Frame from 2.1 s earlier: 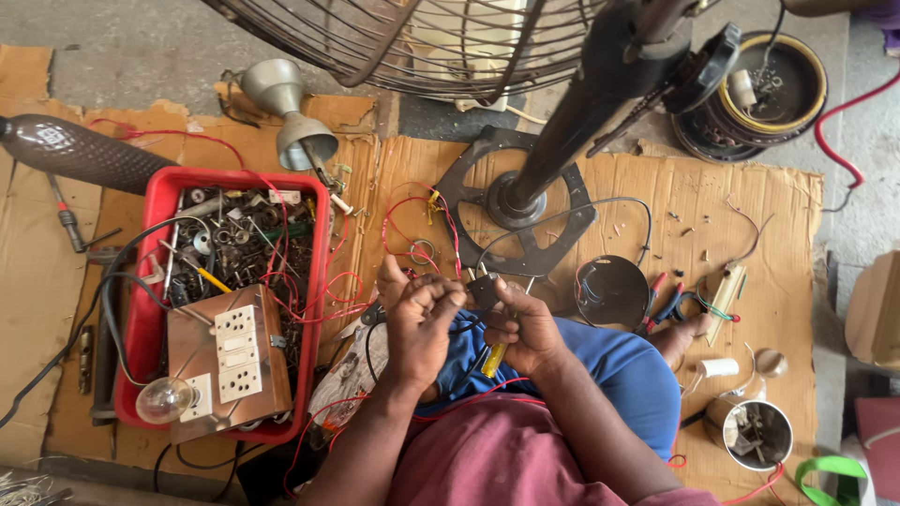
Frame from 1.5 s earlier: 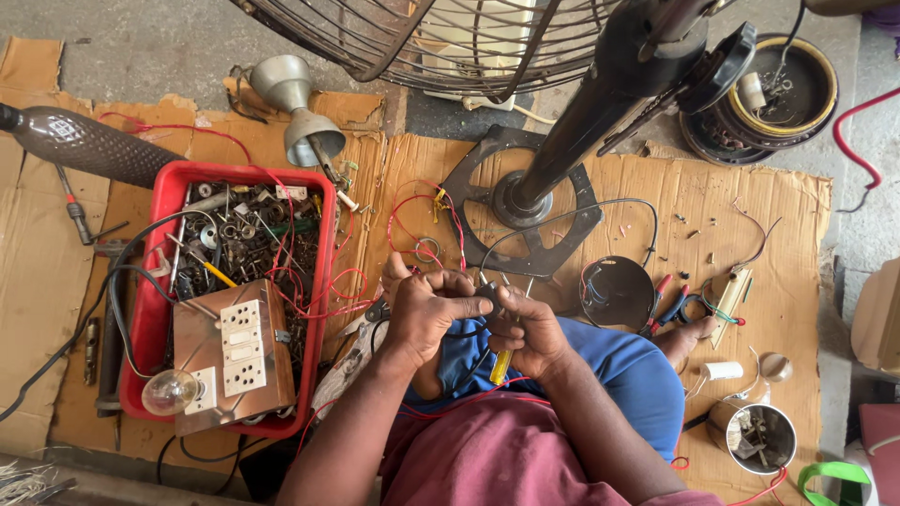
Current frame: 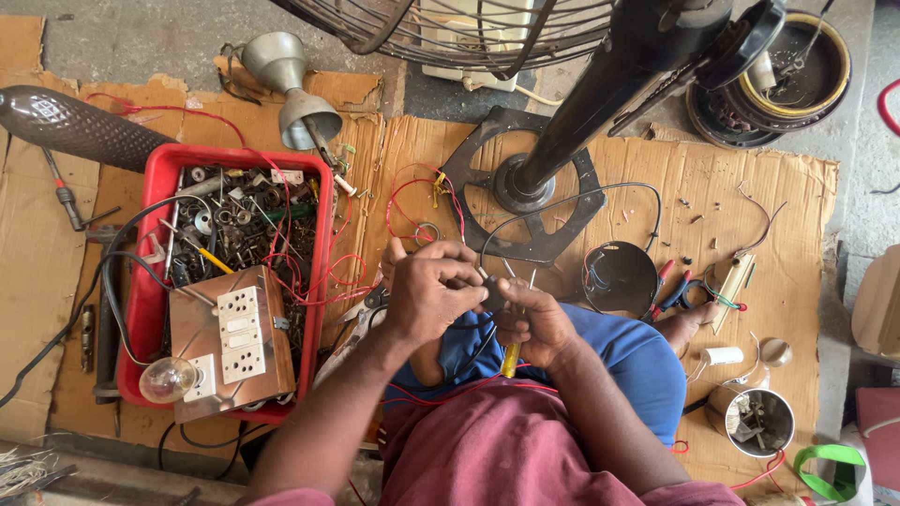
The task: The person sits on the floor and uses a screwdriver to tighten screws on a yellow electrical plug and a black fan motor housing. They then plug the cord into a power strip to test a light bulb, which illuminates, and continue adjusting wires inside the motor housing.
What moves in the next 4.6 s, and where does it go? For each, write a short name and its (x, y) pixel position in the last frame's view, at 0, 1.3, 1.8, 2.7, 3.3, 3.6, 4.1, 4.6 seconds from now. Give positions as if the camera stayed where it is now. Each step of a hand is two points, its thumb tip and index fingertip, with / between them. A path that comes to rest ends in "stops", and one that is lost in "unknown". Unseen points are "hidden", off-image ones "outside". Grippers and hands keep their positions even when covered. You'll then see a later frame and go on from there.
black electrical plug: (491, 292) (496, 280) (470, 276) (435, 282) (437, 286) stops
short yellow-handled screwdriver: (513, 346) (508, 337) (497, 347) (477, 300) stops
left hand: (483, 290)/(479, 284) (488, 288)/(490, 272) (462, 276)/(470, 280) (430, 265)/(433, 263) (434, 269)/(433, 268) (433, 271)/(434, 272) (438, 275)/(438, 275) (435, 278)/(429, 282)
right hand: (507, 280)/(495, 292) (516, 268)/(504, 277) (483, 285)/(475, 280) (486, 312)/(491, 296) (483, 294)/(488, 305) (467, 303)/(480, 289) (480, 305)/(485, 318) (470, 318)/(472, 295)

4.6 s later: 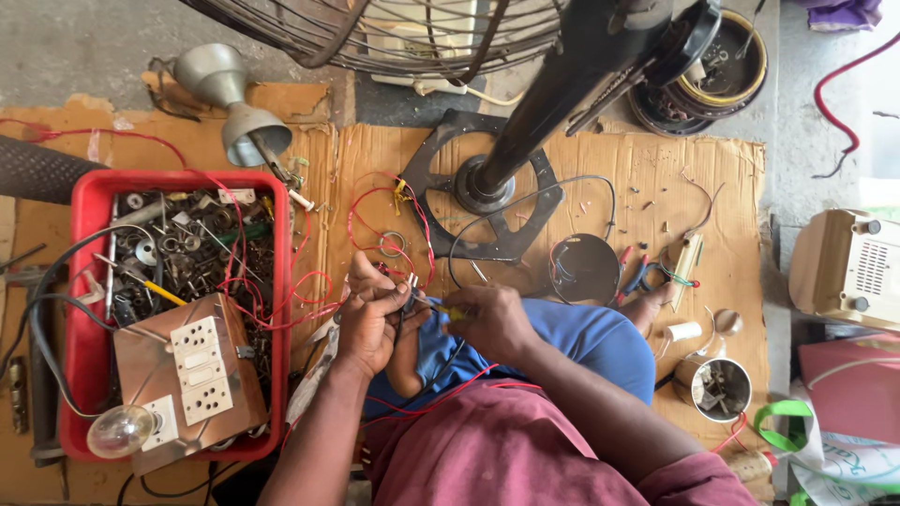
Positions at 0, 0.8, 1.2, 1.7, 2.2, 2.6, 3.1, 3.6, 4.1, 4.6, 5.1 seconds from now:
black electrical plug: (406, 298) (408, 301) (406, 298) (404, 299) (410, 297) (405, 299) (400, 292) (186, 332) stops
short yellow-handled screwdriver: (450, 311) (446, 309) (444, 313) (447, 327) (453, 318) (446, 311) (435, 304) (596, 314) (631, 319) (641, 329) (668, 277)
left hand: (405, 286)/(399, 290) (408, 292)/(400, 299) (408, 291)/(403, 298) (406, 294)/(402, 297) (411, 289)/(409, 292) (407, 294)/(406, 296) (404, 285)/(402, 284) (170, 309)/(171, 306) (188, 316)/(175, 309) (201, 315)/(193, 303) (195, 305)/(176, 299)
right hand: (445, 323)/(444, 300) (449, 310)/(455, 318) (449, 311)/(454, 327) (440, 310)/(437, 330) (446, 302)/(441, 325) (441, 315)/(444, 299) (438, 296)/(440, 307) (596, 287)/(579, 285) (620, 301)/(604, 296) (656, 317)/(636, 305) (639, 270)/(638, 270)

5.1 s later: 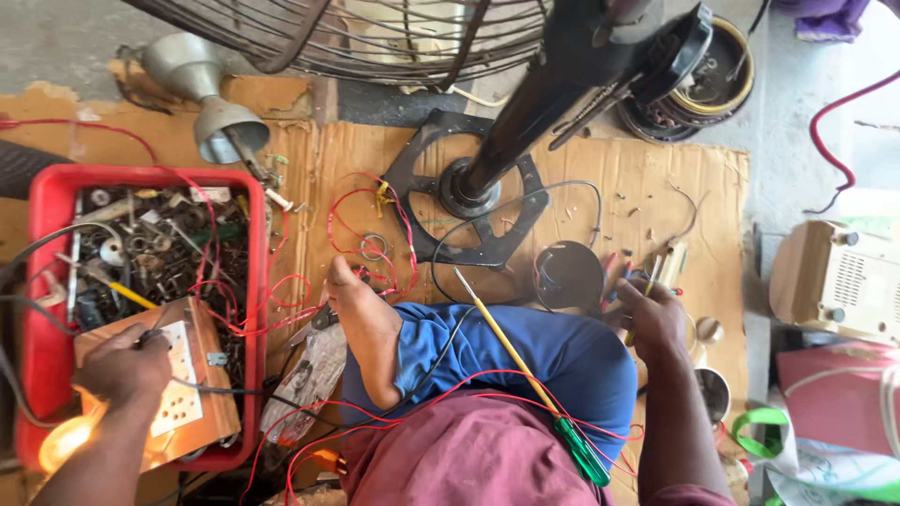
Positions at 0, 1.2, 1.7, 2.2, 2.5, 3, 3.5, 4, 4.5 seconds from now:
short yellow-handled screwdriver: (650, 285) hidden (625, 272) (629, 279) (630, 283) (647, 264) (636, 255) (616, 275) (620, 305)
round black motor housing: (568, 277) (568, 277) (568, 277) (579, 265) (578, 263) (579, 247) (577, 247) (553, 263) (553, 270)
left hand: (168, 308)/(147, 302) (169, 338)/(149, 323) (165, 321)/(160, 316) (169, 332)/(144, 335) (187, 334)/(154, 349) (234, 321)/(179, 305) (204, 353)/(164, 338) (247, 346)/(223, 332) (388, 347)/(384, 334)
right hand: (621, 278)/(621, 278) (613, 254)/(613, 258) (589, 266)/(595, 266) (608, 279)/(609, 279) (607, 280)/(606, 278) (618, 247)/(620, 265) (611, 243)/(611, 254) (588, 265)/(585, 264) (639, 258)/(616, 268)

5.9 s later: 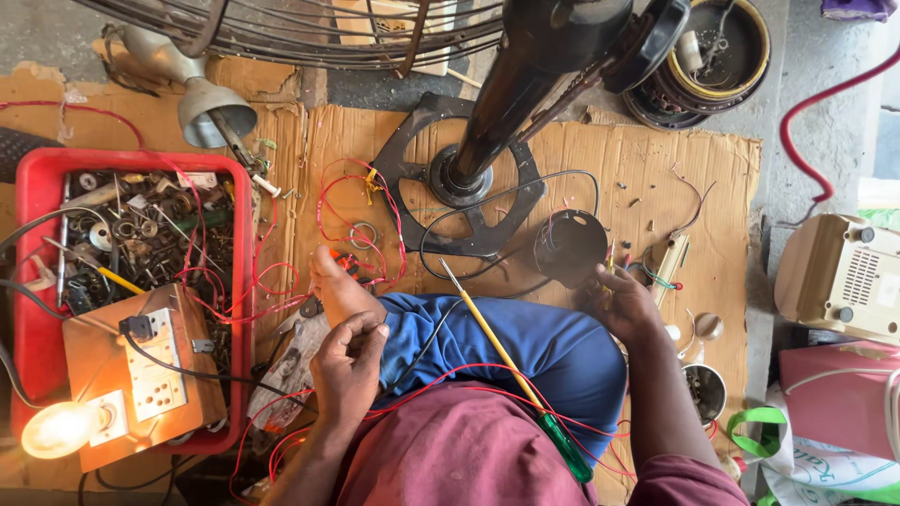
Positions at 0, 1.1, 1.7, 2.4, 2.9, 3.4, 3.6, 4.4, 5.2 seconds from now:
short yellow-handled screwdriver: (610, 273) (606, 279) (609, 280) (600, 274) (656, 252) (564, 261) (573, 282) (592, 281) (606, 266)
right hand: (596, 255)/(589, 252) (598, 253)/(592, 256) (597, 250)/(592, 254) (595, 245)/(580, 251) (642, 264)/(653, 241) (581, 273)/(575, 261) (591, 293)/(582, 276) (611, 292)/(608, 286) (583, 250)/(580, 248)

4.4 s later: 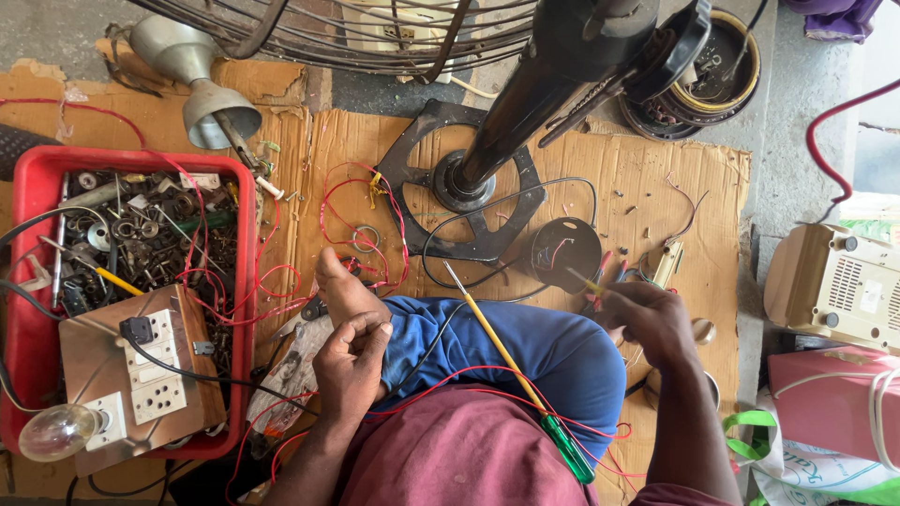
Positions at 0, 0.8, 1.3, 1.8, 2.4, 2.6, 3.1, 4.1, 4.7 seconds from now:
black electrical plug: (136, 329) (136, 329) (136, 329) (136, 329) (136, 329) (136, 329) (136, 329) (136, 329) (117, 327)
short yellow-handled screwdriver: (591, 287) (605, 272) (608, 274) (606, 275) (605, 276) (602, 273) (599, 271) (607, 274) (607, 268)
left hand: (388, 326)/(380, 316) (387, 327)/(378, 318) (451, 311)/(447, 296) (559, 268)/(552, 269) (562, 276)/(555, 269) (559, 273)/(554, 269) (556, 270)/(548, 268) (536, 253)/(526, 238) (150, 307)/(123, 306)
right hand: (609, 298)/(606, 291) (582, 256)/(580, 254) (583, 256)/(581, 248) (583, 254)/(580, 236) (577, 252)/(573, 242) (575, 252)/(572, 241) (570, 250)/(570, 234) (570, 243)/(577, 234) (575, 243)/(573, 245)

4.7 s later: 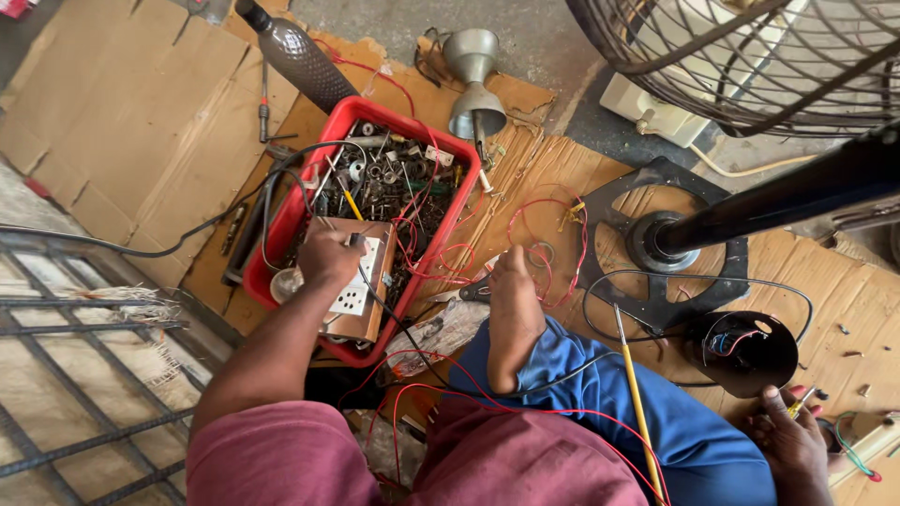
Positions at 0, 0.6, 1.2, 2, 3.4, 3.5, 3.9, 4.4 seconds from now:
round black motor housing: (748, 353) (751, 355) (749, 356) (733, 360) (703, 386) (698, 386) (690, 387) (687, 385)
left hand: (370, 237)/(354, 228) (362, 242)/(361, 239) (356, 230)/(344, 225) (378, 259)/(354, 248) (385, 269)/(345, 238) (377, 270)/(343, 246) (369, 272)/(348, 241) (365, 275)/(335, 237)
right hand: (764, 362)/(758, 363) (768, 362)/(766, 365) (759, 361)/(773, 362) (764, 383)/(762, 381) (714, 362)/(700, 354) (721, 368)/(710, 364) (723, 385)/(715, 371) (714, 376)/(711, 370)

